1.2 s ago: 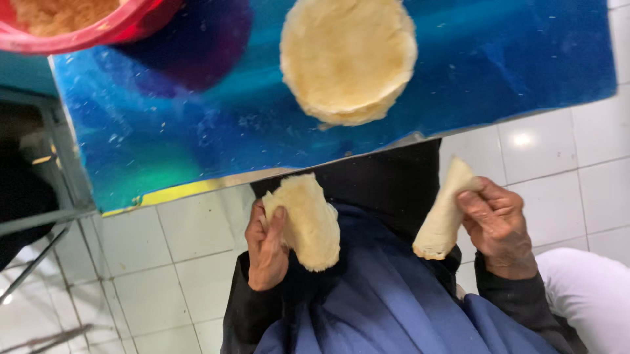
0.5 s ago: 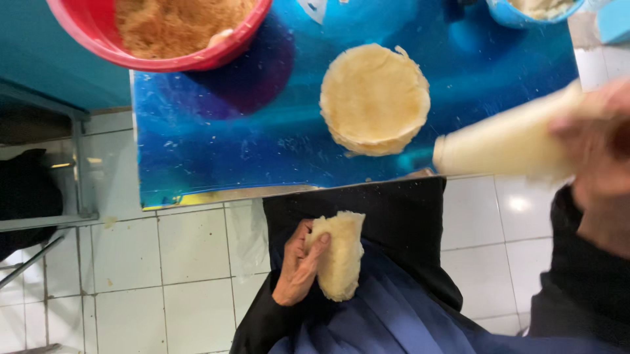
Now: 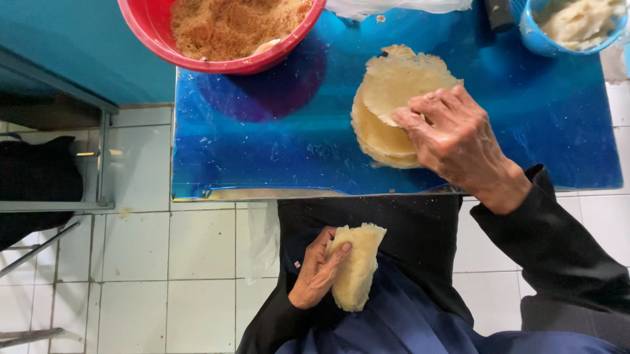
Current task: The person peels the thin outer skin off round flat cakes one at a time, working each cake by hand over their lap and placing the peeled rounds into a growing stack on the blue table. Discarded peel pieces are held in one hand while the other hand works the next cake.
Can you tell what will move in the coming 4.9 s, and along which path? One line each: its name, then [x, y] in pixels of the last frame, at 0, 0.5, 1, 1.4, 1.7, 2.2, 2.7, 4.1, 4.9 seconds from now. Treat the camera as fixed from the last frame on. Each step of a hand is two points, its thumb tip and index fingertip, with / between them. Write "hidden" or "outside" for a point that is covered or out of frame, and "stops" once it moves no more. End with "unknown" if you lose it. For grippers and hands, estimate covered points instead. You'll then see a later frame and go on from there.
thin round pastry sheet: [408, 88] [408, 103] [409, 122] stops
folded yellowish pastry sheets: [355, 265] [360, 266] [364, 253] [385, 254] [391, 251] [387, 258] [381, 263] [376, 267] [368, 264]
left hand: [348, 245]/[351, 240] [356, 247]/[357, 244] [350, 241]/[356, 232] [366, 251]/[382, 234] [377, 262]/[386, 241] [378, 261]/[389, 251] [375, 255]/[375, 247] [374, 258]/[370, 249] [368, 257]/[368, 250]
right hand: [408, 124]/[397, 114] [402, 148]/[397, 140] [407, 211]/[407, 201] [389, 263]/[395, 251] [382, 278]/[395, 250] [393, 263]/[395, 255] [404, 258]/[399, 254] [399, 268]/[397, 257] [410, 260]/[398, 253]

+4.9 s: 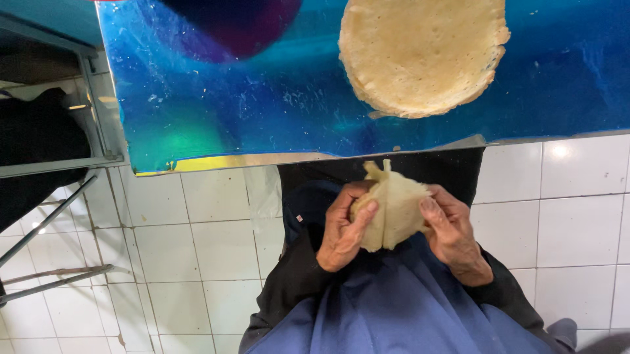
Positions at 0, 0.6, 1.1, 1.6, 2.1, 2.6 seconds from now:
thin round pastry sheet: [406, 208] [415, 227] [483, 206] outside [420, 0] [423, 17]
folded yellowish pastry sheets: [375, 210] [359, 226] [292, 215] [306, 209] [315, 211] [351, 226]
left hand: [374, 205]/[375, 197] [336, 207]/[336, 206] [260, 192]/[272, 190] [276, 185]/[285, 184] [292, 188]/[297, 188] [330, 206]/[339, 203]
right hand: [422, 205]/[409, 196] [440, 220]/[426, 203] [510, 199]/[501, 175] outside [416, 63]/[400, 43] [392, 226]/[392, 173]

